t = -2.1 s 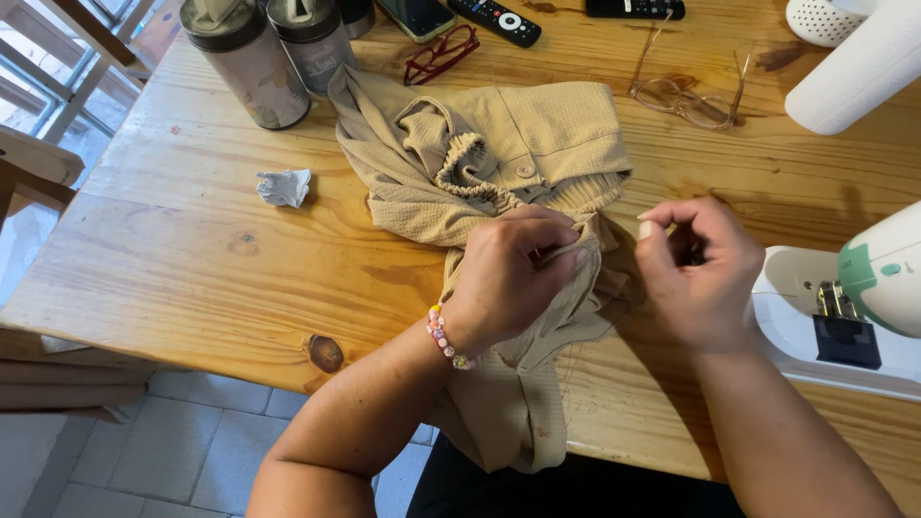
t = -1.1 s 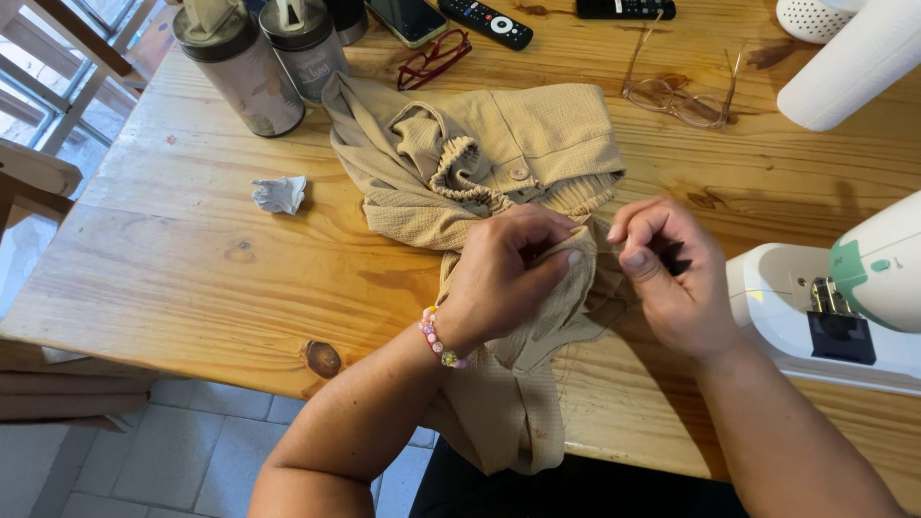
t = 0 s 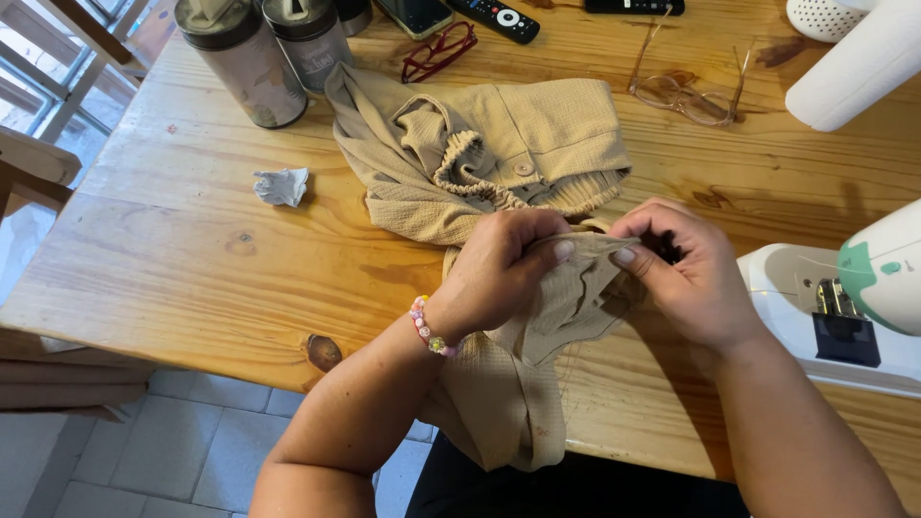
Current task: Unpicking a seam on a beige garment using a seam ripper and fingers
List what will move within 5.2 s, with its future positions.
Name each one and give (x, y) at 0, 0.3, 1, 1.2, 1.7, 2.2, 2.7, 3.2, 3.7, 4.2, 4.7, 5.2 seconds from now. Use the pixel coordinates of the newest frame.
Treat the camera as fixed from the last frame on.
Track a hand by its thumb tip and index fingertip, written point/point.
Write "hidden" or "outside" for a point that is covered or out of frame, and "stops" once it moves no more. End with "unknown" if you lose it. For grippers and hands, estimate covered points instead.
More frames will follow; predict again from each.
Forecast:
dark metal thread snips: (665, 249) (665, 263) (641, 270) (640, 271) (652, 262) (656, 266) (645, 280) (644, 271) (649, 264) (652, 250) (651, 225) (613, 246)
left hand: (567, 251)/(572, 252) (559, 235)/(558, 248) (586, 252)/(582, 253) (583, 246)/(568, 247) (580, 255)/(581, 255) (580, 250)/(582, 245) (580, 249)/(579, 243) (576, 247)/(576, 246) (577, 251)/(577, 254) (591, 249)/(592, 260) (577, 236)/(578, 248) (582, 242)/(588, 250)
right hand: (610, 247)/(610, 240) (600, 243)/(616, 260) (593, 259)/(591, 253) (603, 252)/(603, 245) (608, 254)/(598, 247) (593, 248)/(598, 238) (615, 244)/(611, 240) (589, 259)/(598, 239) (599, 257)/(594, 252) (599, 246)/(597, 249) (643, 231)/(651, 171) (605, 247)/(614, 207)

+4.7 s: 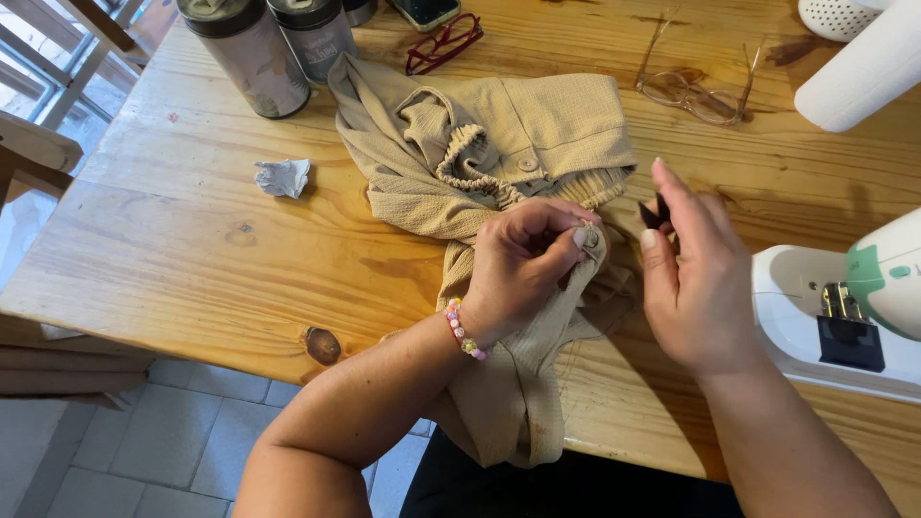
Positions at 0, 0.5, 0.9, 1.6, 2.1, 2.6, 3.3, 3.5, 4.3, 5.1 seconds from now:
dark metal thread snips: (659, 223) (620, 244) (621, 245) (621, 246) (617, 250) (680, 270) (668, 261) (658, 271) (662, 231) (629, 245)
left hand: (583, 232)/(585, 245) (589, 239)/(594, 247) (592, 242)/(599, 243) (594, 250)/(599, 252) (593, 254)/(600, 259) (598, 253)/(598, 256) (598, 255)/(597, 249) (599, 254)/(589, 245) (603, 253)/(598, 255) (596, 240)/(591, 240)
right hand: (651, 229)/(660, 168) (612, 244)/(622, 204) (614, 244)/(622, 206) (616, 248)/(628, 208) (616, 246)/(623, 216) (618, 251)/(628, 231) (624, 246)/(624, 244) (615, 241)/(618, 238) (619, 235)/(645, 190) (607, 238)/(615, 206)

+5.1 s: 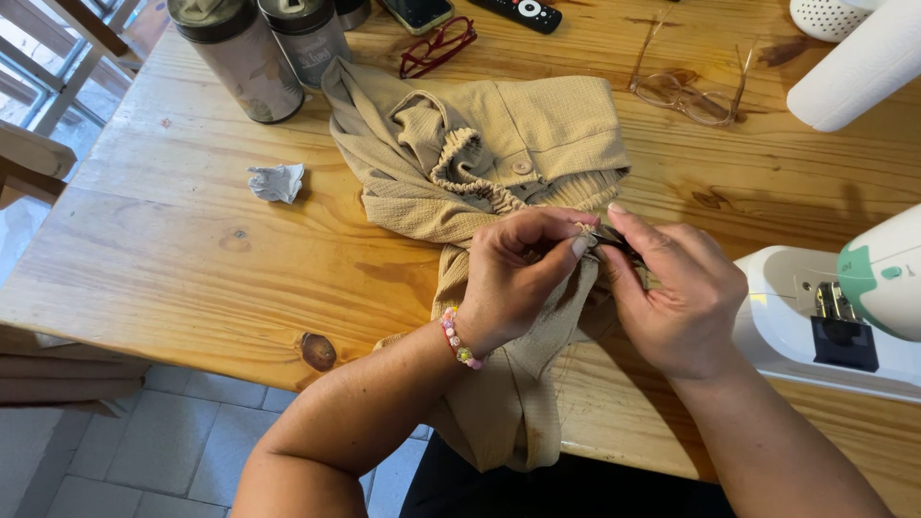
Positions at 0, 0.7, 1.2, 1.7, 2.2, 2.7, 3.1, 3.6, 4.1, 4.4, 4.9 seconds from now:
beige garment: (482, 209) (483, 209) (484, 209) (486, 209) (504, 187) (525, 167) (523, 167) (504, 190) (479, 212) stops
dark metal thread snips: (623, 248) (621, 247) (663, 259) (658, 266) (636, 277) (619, 276) (634, 244) (642, 221) (622, 259) (615, 256) (608, 253)
left hand: (591, 243)/(586, 243) (596, 244)/(589, 245) (589, 247)/(590, 252) (592, 255)/(592, 248) (580, 256)/(578, 254) (552, 256)/(547, 248) (568, 256)/(559, 256) (579, 235)/(576, 229) (583, 243)/(575, 248) stops
right hand: (601, 240)/(609, 209) (604, 241)/(610, 214) (612, 246)/(616, 221) (621, 243)/(614, 241) (615, 250)/(604, 248) (614, 256)/(622, 253) (593, 236)/(595, 243) (629, 229)/(644, 177) (593, 250)/(606, 233) (592, 246)/(601, 232) (589, 244)/(597, 234)

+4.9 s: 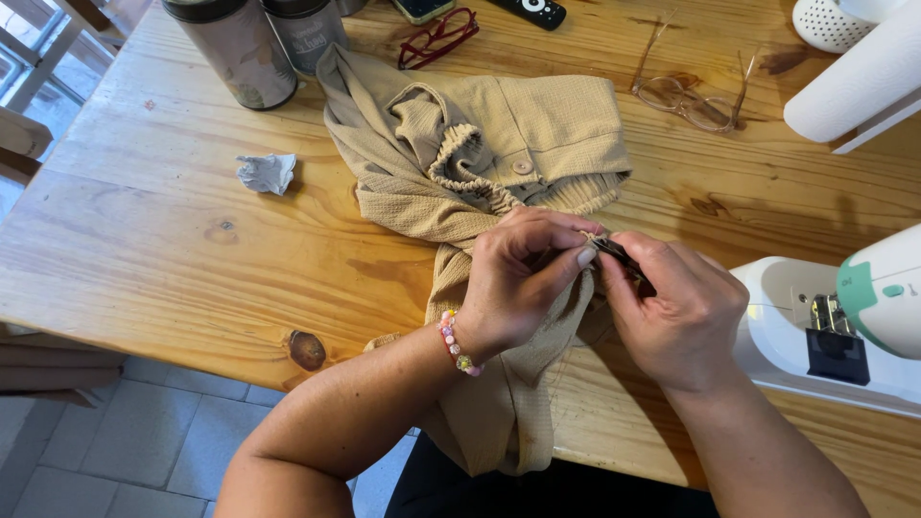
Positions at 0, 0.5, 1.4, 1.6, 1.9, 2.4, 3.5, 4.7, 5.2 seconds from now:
dark metal thread snips: (622, 259) (622, 262) (682, 250) (660, 264) (663, 264) (659, 269) (624, 260) (665, 253) (657, 253)
right hand: (601, 249)/(611, 239) (603, 249)/(613, 246) (630, 242)/(639, 214) (609, 249)/(607, 240) (617, 247)/(616, 242) (613, 248)/(612, 246) (600, 250)/(603, 232) (621, 241)/(626, 218) (617, 244)/(616, 240)

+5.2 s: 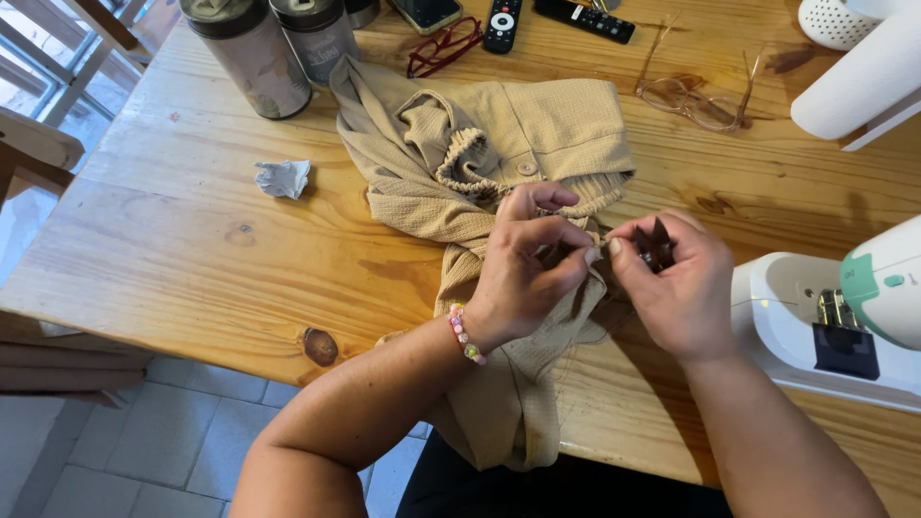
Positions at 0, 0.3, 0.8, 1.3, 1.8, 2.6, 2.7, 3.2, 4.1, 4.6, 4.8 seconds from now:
dark metal thread snips: (655, 248) (652, 255) (655, 246) (622, 249) (622, 256) (623, 255) (623, 255) (619, 251) (654, 257) (695, 248) (644, 267)
left hand: (593, 250)/(586, 247) (602, 253)/(584, 248) (603, 262)/(596, 259) (585, 240)/(581, 238) (591, 246)/(585, 242) (594, 246)/(593, 240) (595, 248)/(594, 240) (597, 251)/(594, 240) (587, 254)/(579, 249) (587, 254)/(586, 245) (574, 242)/(584, 234)
right hand: (616, 239)/(615, 235) (603, 243)/(608, 237) (607, 240)/(611, 233) (598, 242)/(603, 198) (599, 248)/(599, 200) (602, 247)/(598, 202) (600, 248)/(598, 202) (600, 248)/(599, 200) (613, 243)/(617, 243) (646, 232)/(635, 237) (586, 280)/(585, 251)

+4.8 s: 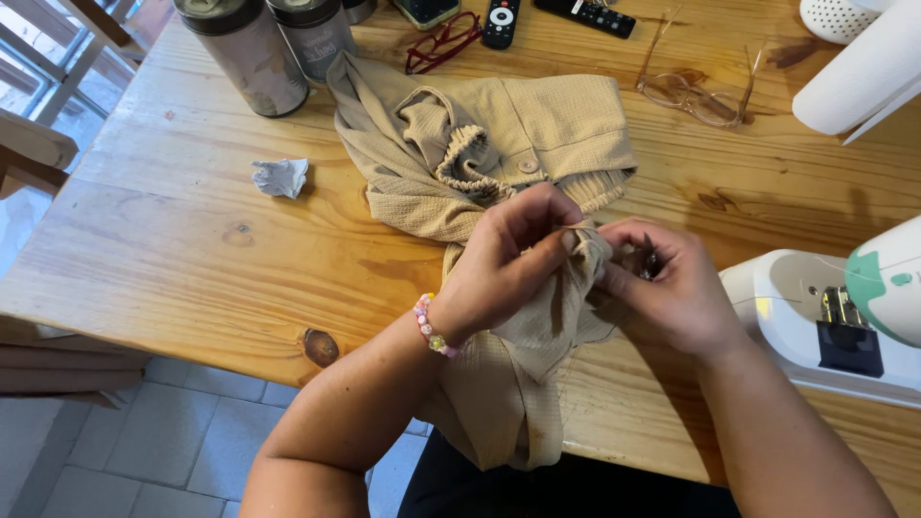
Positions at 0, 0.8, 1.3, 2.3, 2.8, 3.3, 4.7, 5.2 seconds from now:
dark metal thread snips: (645, 260) (801, 236) (686, 258) (651, 254) (671, 224) (624, 249) (624, 248) (670, 260)
left hand: (575, 236)/(585, 227) (556, 246)/(553, 248) (578, 241)/(580, 237) (583, 259)/(592, 251) (593, 243)/(590, 242) (590, 244)/(590, 237) (593, 248)/(593, 239) (595, 251)/(596, 248)
right hand: (586, 274)/(585, 244) (759, 185)/(767, 185) (648, 209)/(654, 224) (609, 240)/(603, 240) (623, 238)/(662, 187) (615, 245)/(618, 212) (614, 242)/(623, 214) (613, 247)/(626, 235)

